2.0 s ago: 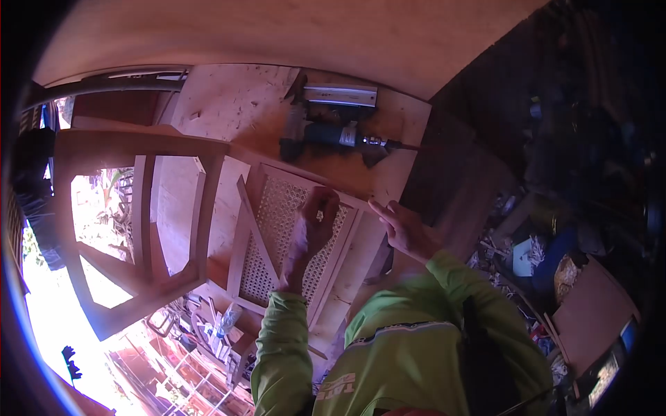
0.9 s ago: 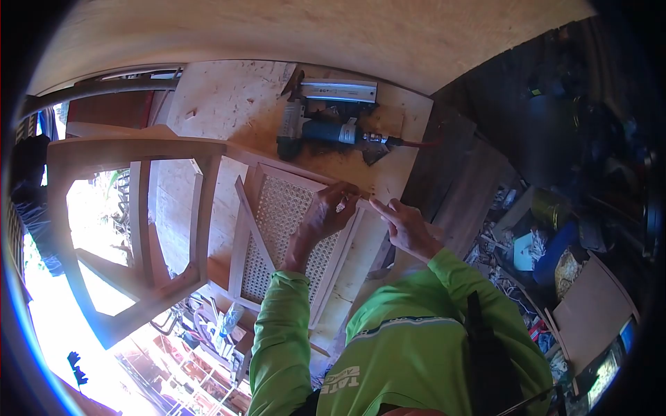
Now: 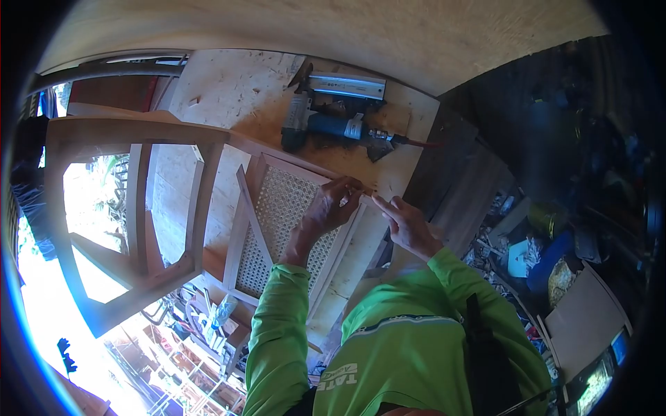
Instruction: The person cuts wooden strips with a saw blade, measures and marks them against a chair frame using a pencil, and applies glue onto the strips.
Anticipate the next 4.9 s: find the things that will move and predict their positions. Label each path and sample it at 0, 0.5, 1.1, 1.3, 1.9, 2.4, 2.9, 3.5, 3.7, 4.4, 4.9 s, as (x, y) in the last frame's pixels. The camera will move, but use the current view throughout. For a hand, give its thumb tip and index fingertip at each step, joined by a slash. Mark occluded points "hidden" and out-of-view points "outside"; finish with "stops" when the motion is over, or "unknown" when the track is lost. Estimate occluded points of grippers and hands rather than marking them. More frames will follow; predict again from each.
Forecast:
long wooden strip: (317, 171) (316, 180) (292, 299) (283, 298) (256, 339) (269, 316) (263, 281) (260, 284) (260, 284) (261, 281) (267, 274)
short wooden strip with dark tip: (254, 216) (254, 216) (254, 216) (263, 228) (231, 268) (294, 295) (269, 324) (261, 321) (258, 325) (259, 326) (264, 321)
yellow pencil: (362, 191) hidden hidden hidden hidden hidden hidden hidden hidden hidden (268, 258)
left hand: (358, 193)/(361, 187) (325, 249)/(327, 243) (299, 309)/(290, 307) (288, 306)/(282, 306) (267, 338)/(259, 339) (290, 330)/(283, 329) (278, 329)/(270, 330) (272, 321)/(259, 318) (292, 318)/(274, 312) (269, 303)/(257, 301) (273, 303)/(268, 298)
right hand: (391, 220)/(375, 194) (402, 222)/(396, 206) (307, 270)/(293, 273) (269, 261)/(257, 265) (215, 306)/(207, 301) (311, 268)/(300, 260) (276, 248)/(267, 250) (302, 304)/(298, 302) (294, 311)/(291, 307) (271, 258)/(269, 254) (273, 257)/(265, 257)

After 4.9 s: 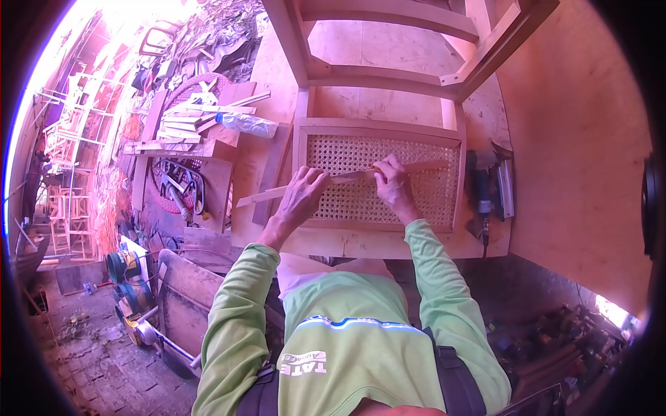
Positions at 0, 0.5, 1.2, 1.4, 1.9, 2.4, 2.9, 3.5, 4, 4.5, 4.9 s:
long wooden strip: (362, 175) (364, 174) (355, 178) (349, 179) (349, 179) (352, 178) (363, 177) (371, 170) (370, 174) (357, 177) (353, 177)
short wooden strip with dark tip: (302, 188) (303, 187) (289, 191) (285, 191) (291, 189) (295, 189) (305, 185) (314, 183) (306, 189) (297, 187) (293, 188)
left hand: (319, 188)/(328, 181) (319, 190)/(332, 181) (321, 191)/(332, 179) (313, 194)/(316, 175) (270, 199)/(271, 189) (271, 197)/(272, 190) (273, 198)/(275, 186) (272, 196)/(273, 192) (273, 198)/(275, 188) (291, 195)/(289, 177) (272, 197)/(272, 190)
right hand: (376, 174)/(374, 166) (377, 174)/(375, 164) (353, 185)/(351, 173) (353, 184)/(352, 174) (353, 182)/(352, 172) (353, 183)/(352, 173) (352, 183)/(353, 175) (348, 177)/(347, 169) (352, 184)/(350, 179) (356, 184)/(353, 175) (355, 181)/(352, 173)

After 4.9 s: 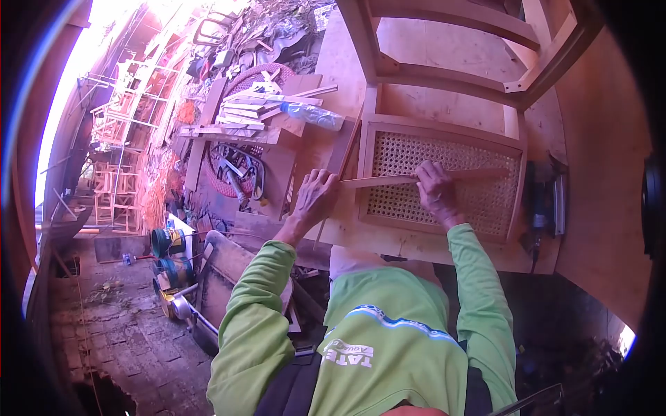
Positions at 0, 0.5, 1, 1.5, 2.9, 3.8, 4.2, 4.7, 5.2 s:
yellow pencil: hidden hidden hidden hidden (451, 188) (437, 181) (436, 180) (440, 184) (438, 179)
left hand: (335, 190)/(336, 182) (379, 189)/(384, 169) (340, 191)/(344, 182) (353, 188)/(356, 178) (399, 187)/(409, 180) stops
right hand: (420, 182)/(418, 173) (420, 183)/(418, 173) (421, 183)/(419, 175) (421, 183)/(419, 174) (449, 190)/(449, 182) (437, 184)/(438, 176) (436, 183)/(437, 175) (441, 187)/(441, 180) (439, 182)/(438, 175)

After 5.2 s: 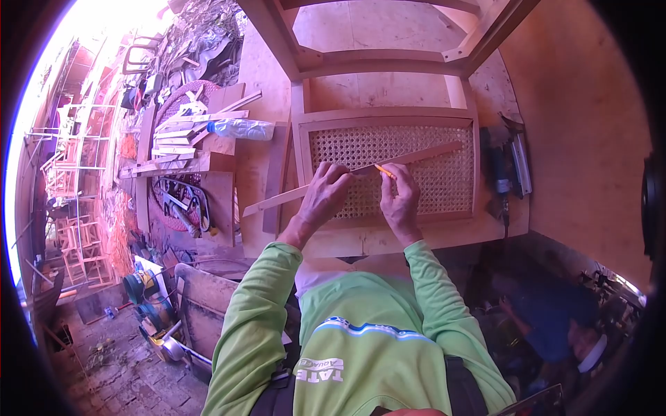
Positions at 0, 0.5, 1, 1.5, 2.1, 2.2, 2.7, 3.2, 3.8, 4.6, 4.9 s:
short wooden strip with dark tip: (305, 190) (306, 190) (304, 189) (331, 215) (329, 217) (329, 217) (329, 217) (332, 217) (342, 217) (407, 185) (395, 185)
yellow pencil: (385, 171) (385, 176) (427, 209) (459, 205) (432, 203) (428, 203) (388, 218) (346, 218) (365, 186) (409, 178) (413, 178)
left hand: (346, 185)/(352, 178) (344, 185)/(352, 178) (344, 183)/(350, 178) (370, 215)/(381, 207) (483, 353)/(488, 335) (487, 380)/(497, 349) (363, 231)/(370, 214) (328, 230)/(332, 224) (347, 199)/(346, 194) (392, 181)/(392, 177) (351, 179)/(351, 161)
right hand: (386, 174)/(384, 166) (385, 178)/(385, 170) (426, 206)/(423, 206) (458, 212)/(456, 201) (435, 210)/(430, 196) (433, 212)/(427, 196) (404, 221)/(395, 215) (405, 213)/(407, 199) (378, 224)/(381, 213) (445, 182)/(446, 173) (457, 196)/(461, 185)

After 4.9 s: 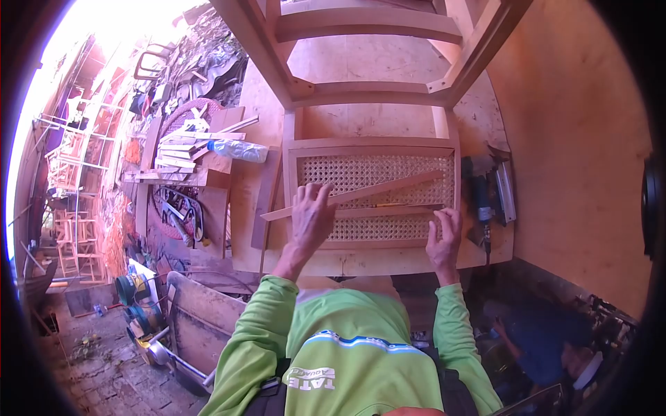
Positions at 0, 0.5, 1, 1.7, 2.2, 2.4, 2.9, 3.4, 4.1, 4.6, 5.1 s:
long wooden strip: (354, 194) (341, 199) (281, 144) (216, 146) (205, 170) (198, 166) (204, 169) (202, 175) (206, 171) (170, 175) (172, 162)
short wooden strip with dark tip: (375, 211) (361, 212) stops
hacksaw with rebar frame: (196, 212) (196, 212) (196, 212) (179, 203) (133, 230) (113, 255) (87, 223) (105, 187) (118, 186) (96, 194) (94, 210)
left hand: (332, 203)/(333, 187) (301, 218)/(303, 208) (186, 275)/(180, 271) (200, 223)/(189, 212) (143, 248)/(134, 242) (122, 270)/(115, 265) (93, 260)/(93, 253) (97, 230)/(99, 219) (107, 223)/(105, 209) (92, 227)/(94, 220) (92, 238)/(94, 232)
right hand: (433, 223)/(437, 212) (374, 194)/(362, 181) (288, 201)/(280, 183) (209, 168)/(204, 158) (194, 179)/(188, 173) (190, 179)/(183, 171) (187, 181)/(182, 176) (184, 183)/(177, 177) (179, 182)/(172, 172) (150, 181)/(149, 169) (151, 161)/(148, 157)

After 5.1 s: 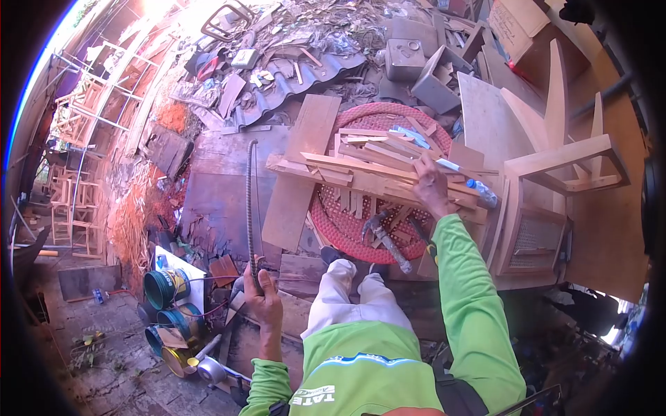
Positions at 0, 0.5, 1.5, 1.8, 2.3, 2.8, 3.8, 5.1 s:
long wooden strip: (393, 173) (447, 208) stops
hacksaw with rebar frame: (251, 213) (303, 198) (394, 208) (412, 209) (439, 203) (450, 199) stops
left hand: (261, 270)/(257, 256) (300, 259)/(295, 243) (369, 264)/(366, 247) (381, 262)/(381, 242) (402, 243)/(409, 222) (410, 234)/(417, 217) (419, 228)/(430, 214) (417, 225)/(424, 213)
right hand: (420, 176)/(415, 169) (462, 218)/(464, 209) (464, 214)/(466, 208) (458, 213)/(461, 207) (458, 213)/(460, 208) (460, 214)/(461, 217) (457, 206)/(451, 213) (454, 203)/(449, 210)

